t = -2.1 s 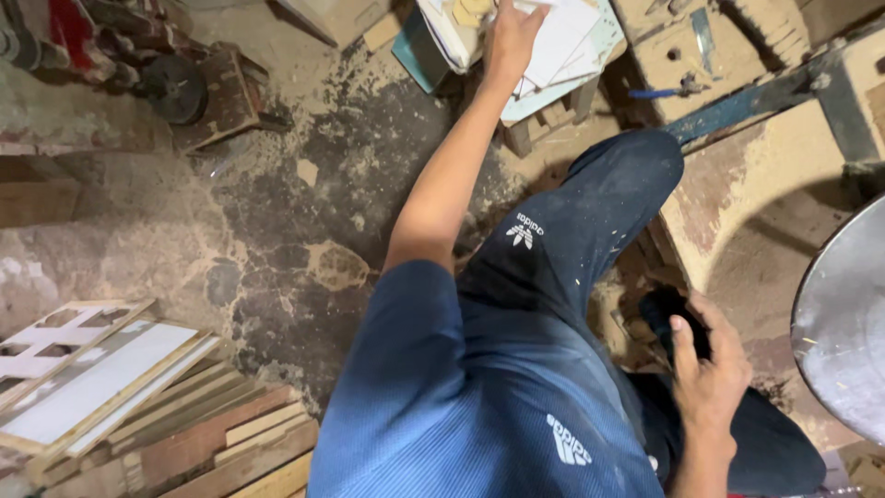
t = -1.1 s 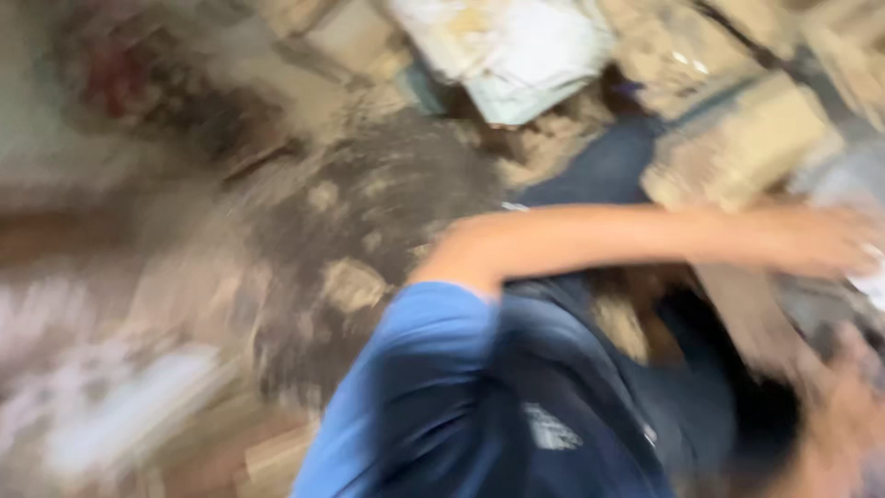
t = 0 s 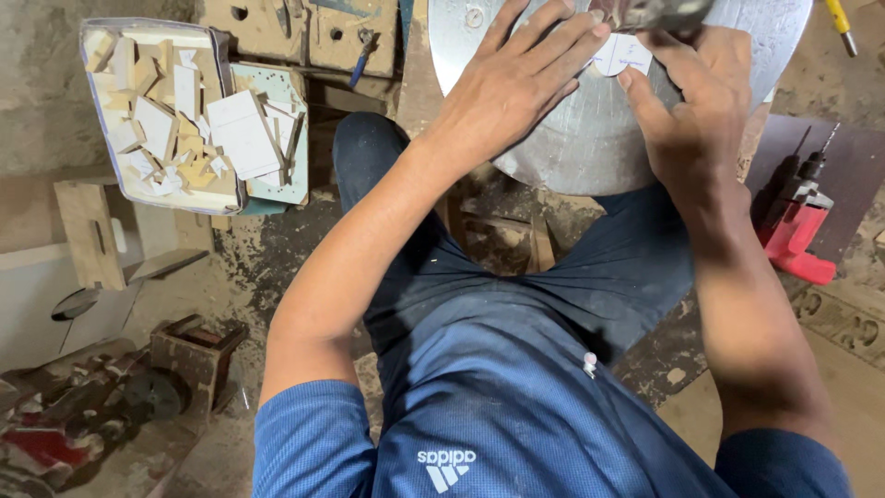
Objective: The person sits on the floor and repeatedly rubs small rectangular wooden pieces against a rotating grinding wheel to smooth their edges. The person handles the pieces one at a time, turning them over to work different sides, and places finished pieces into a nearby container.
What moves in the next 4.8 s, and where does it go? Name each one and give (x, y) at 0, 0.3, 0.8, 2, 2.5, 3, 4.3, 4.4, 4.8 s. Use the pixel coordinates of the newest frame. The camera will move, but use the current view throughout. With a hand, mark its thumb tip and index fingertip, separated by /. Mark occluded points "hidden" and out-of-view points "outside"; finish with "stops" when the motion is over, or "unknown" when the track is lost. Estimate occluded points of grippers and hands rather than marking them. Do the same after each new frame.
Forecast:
small white-faced wood piece: (621, 55) (623, 44) (623, 42) (621, 34) (620, 38) (626, 34) (618, 31) (621, 29) (623, 24)
left hand: (571, 85)/(602, 25) (567, 78)/(602, 17) (569, 74)/(605, 11) (570, 68)/(604, 5) (570, 63)/(602, 2) (567, 60)/(602, 3) (573, 57)/outside stops
right hand: (631, 82)/(650, 45) (636, 79)/(644, 39) (635, 76)/(643, 35) (631, 62)/(646, 36) (631, 69)/(643, 38) (636, 66)/(649, 31) (636, 61)/(649, 24) stops

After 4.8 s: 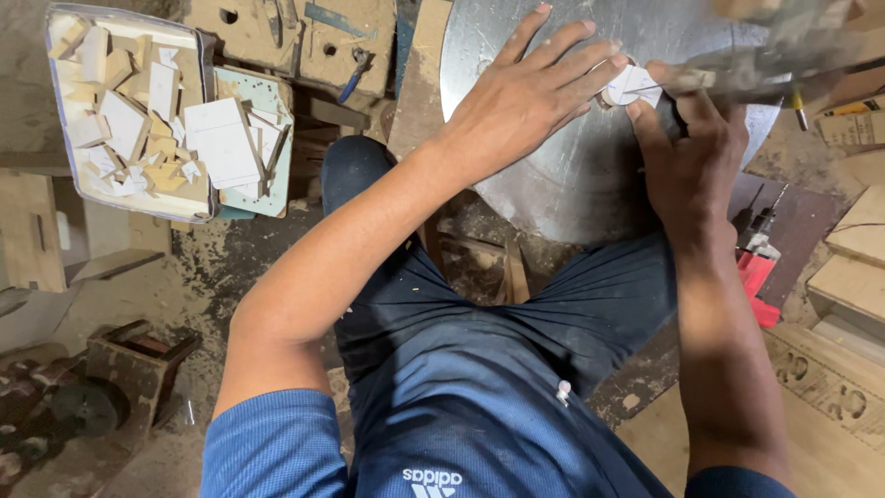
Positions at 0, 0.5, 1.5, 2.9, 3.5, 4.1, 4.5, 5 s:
large white board with marked lines: (223, 142) (223, 142) (223, 142) (554, 166) (550, 143) (553, 139) stops
left hand: (584, 107)/(620, 55) (588, 102)/(621, 49) (199, 109)/(180, 119) (547, 222)/(578, 138) (552, 211)/(594, 122) (558, 211)/(600, 119) stops
right hand: (640, 118)/(654, 92) (641, 112)/(660, 74) (613, 219)/(618, 194) (595, 234)/(633, 145) (597, 216)/(636, 138) (602, 215)/(637, 128) stops

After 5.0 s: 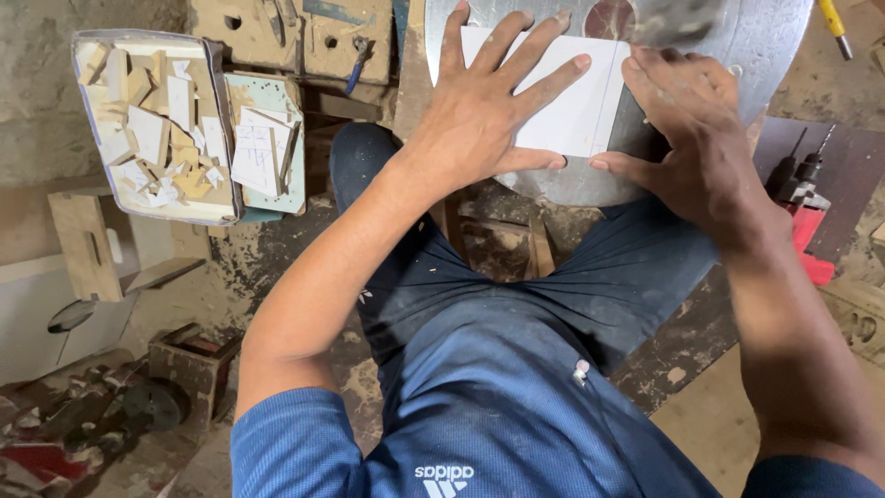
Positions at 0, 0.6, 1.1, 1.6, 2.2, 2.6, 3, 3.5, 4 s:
large white board with marked lines: (542, 91) (539, 90) (544, 86) (549, 83) (551, 76) (553, 72) (557, 65) (561, 59) (566, 52)
left hand: (551, 170)/(584, 58) (556, 167)/(584, 54) (556, 162)/(584, 50) (549, 164)/(587, 52) (555, 157)/(586, 43) (558, 157)/(589, 43) (557, 152)/(593, 37) (560, 147)/(593, 30) (559, 135)/(599, 26)
right hand: (603, 166)/(629, 63) (602, 162)/(627, 60) (600, 158)/(628, 53) (596, 159)/(630, 55) (595, 155)/(634, 50) (589, 156)/(633, 47) (592, 153)/(631, 46) (593, 147)/(635, 42) (597, 143)/(638, 43)

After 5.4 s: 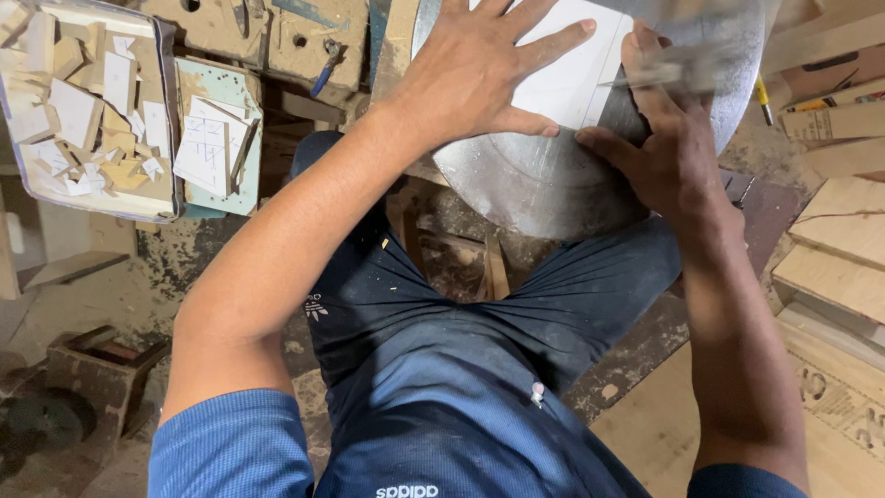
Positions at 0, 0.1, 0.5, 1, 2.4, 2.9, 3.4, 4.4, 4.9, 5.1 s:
large white board with marked lines: (549, 57) (550, 57) (549, 44) (554, 40) (560, 32) (564, 26) (553, 58) (529, 131) (611, 153) (573, 160)
left hand: (544, 133)/(590, 19) (543, 133)/(586, 21) (545, 124)/(585, 8) (549, 119)/(587, 3) (548, 102)/outside (545, 95)/outside unknown
right hand: (577, 142)/(623, 68) (581, 144)/(621, 74) (583, 133)/(635, 55) (585, 129)/(624, 61) (605, 103)/(632, 62) (613, 96)/(625, 56) (689, 30)/(676, 29) (505, 191)/(509, 138) (606, 227)/(629, 175) (591, 224)/(615, 163)

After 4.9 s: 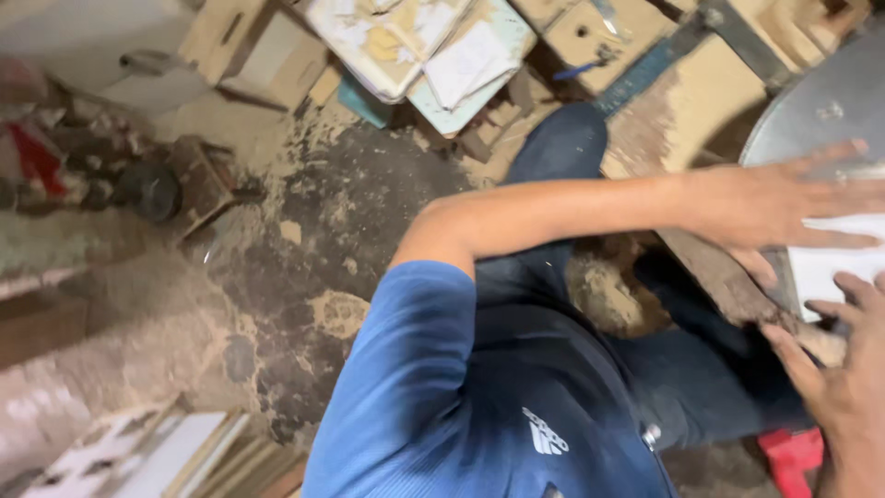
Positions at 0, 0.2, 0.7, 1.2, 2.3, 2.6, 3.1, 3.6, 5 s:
large white board with marked lines: (838, 263) (798, 247) (793, 230) (794, 224) (803, 219) (803, 220) (805, 217) (806, 216) (813, 210)
left hand: (754, 285)/(871, 232) (742, 273)/(847, 214) (730, 265)/(831, 199) (735, 258)/(836, 191) (737, 257)/(840, 187) (740, 256)/(845, 187) (736, 253)/(842, 184) (739, 249)/(845, 179) (744, 245)/(853, 177)
right hand: (772, 324)/(831, 294) (760, 312)/(829, 275) (766, 300)/(861, 240) (768, 293)/(868, 230) (776, 292)/(879, 223) (776, 290)/(875, 223) (775, 283)/(878, 221) (778, 282)/(882, 218) (781, 277)/(855, 227)

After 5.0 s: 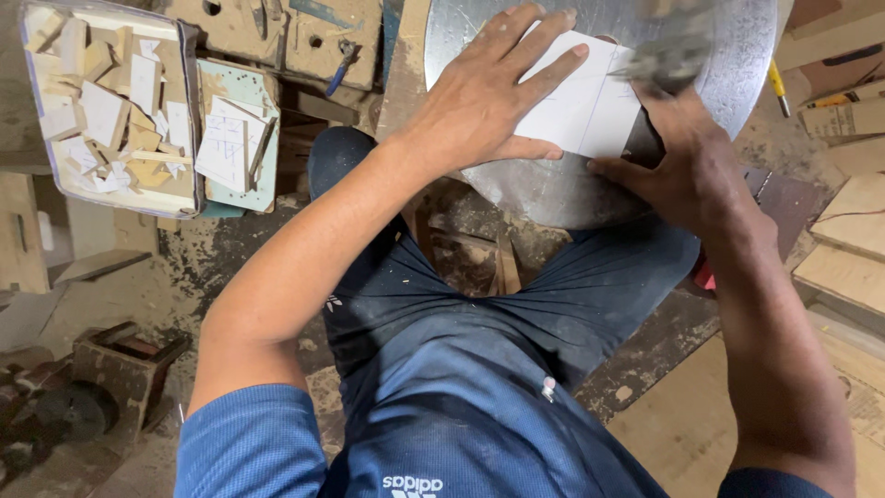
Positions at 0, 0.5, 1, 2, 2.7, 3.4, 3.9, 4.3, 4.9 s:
large white board with marked lines: (578, 94) (576, 86) (582, 83) (584, 70) (587, 58) (585, 50) (591, 53) (585, 48) (589, 44)
left hand: (551, 160)/(581, 49) (551, 155)/(577, 40) (552, 147)/(582, 34) (555, 136)/(587, 23) (556, 125)/(596, 23) (558, 121)/(597, 16) stops
right hand: (598, 168)/(622, 84) (592, 163)/(625, 73) (593, 162)/(626, 73) (599, 154)/(639, 68) (605, 143)/(661, 41) (607, 130)/(648, 67) (605, 139)/(646, 48) (600, 134)/(632, 62) (605, 126)/(634, 80)

